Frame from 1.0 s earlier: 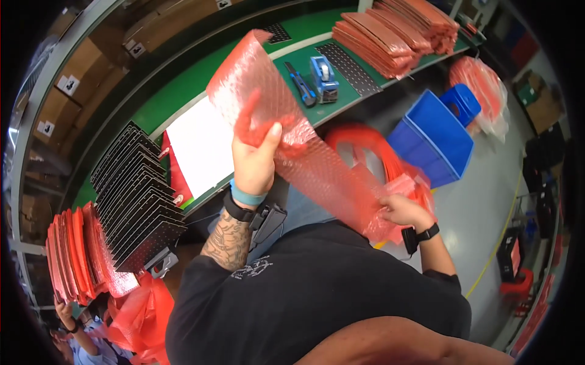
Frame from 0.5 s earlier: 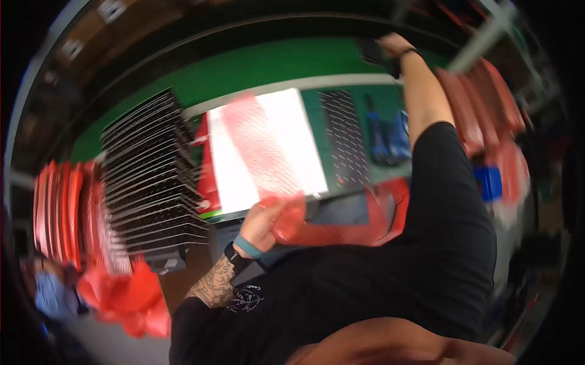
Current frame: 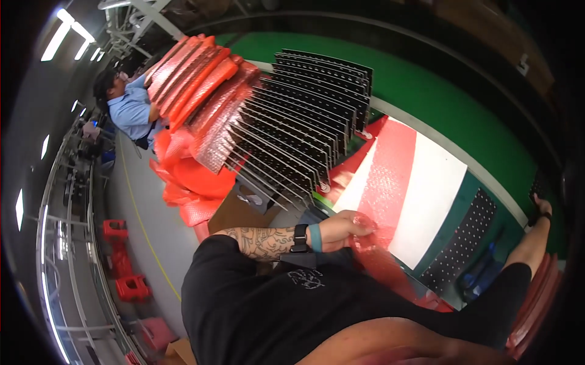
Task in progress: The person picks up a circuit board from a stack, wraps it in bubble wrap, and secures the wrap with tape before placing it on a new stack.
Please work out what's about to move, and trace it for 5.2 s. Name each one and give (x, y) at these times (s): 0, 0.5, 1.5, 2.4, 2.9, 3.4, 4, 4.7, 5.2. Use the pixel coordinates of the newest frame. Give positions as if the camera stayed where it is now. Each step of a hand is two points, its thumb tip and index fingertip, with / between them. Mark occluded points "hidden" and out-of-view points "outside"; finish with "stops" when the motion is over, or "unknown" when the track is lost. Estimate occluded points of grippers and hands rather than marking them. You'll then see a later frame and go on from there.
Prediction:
pink bubble wrap strip: (379, 205) (381, 235) (354, 277) (356, 282) (363, 281) (386, 299) (396, 242) (393, 231) (385, 238)
black dotted circuit board: (536, 193) (519, 199) (364, 229) (371, 227) (382, 231) (372, 321) (379, 255) (395, 236) (395, 235)
left hand: (371, 226)/(378, 226) (370, 235)/(378, 236) (366, 253)/(375, 259) (355, 256)/(366, 254) (366, 250)/(371, 246) (418, 240)/(430, 244) (389, 220)/(406, 233) (371, 246)/(384, 250) (364, 248)/(378, 250)

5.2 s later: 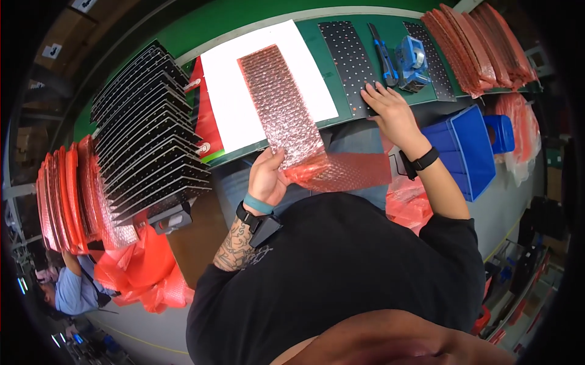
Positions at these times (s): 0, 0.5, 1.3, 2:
pink bubble wrap strip: (288, 123) (290, 134) (309, 172) (323, 168)
black dotted circuit board: (350, 67) (302, 94) (282, 100) (287, 102)
right hand: (377, 117)/(365, 93) (342, 131)/(319, 119) (308, 153)/(291, 141) (275, 72)/(262, 54)

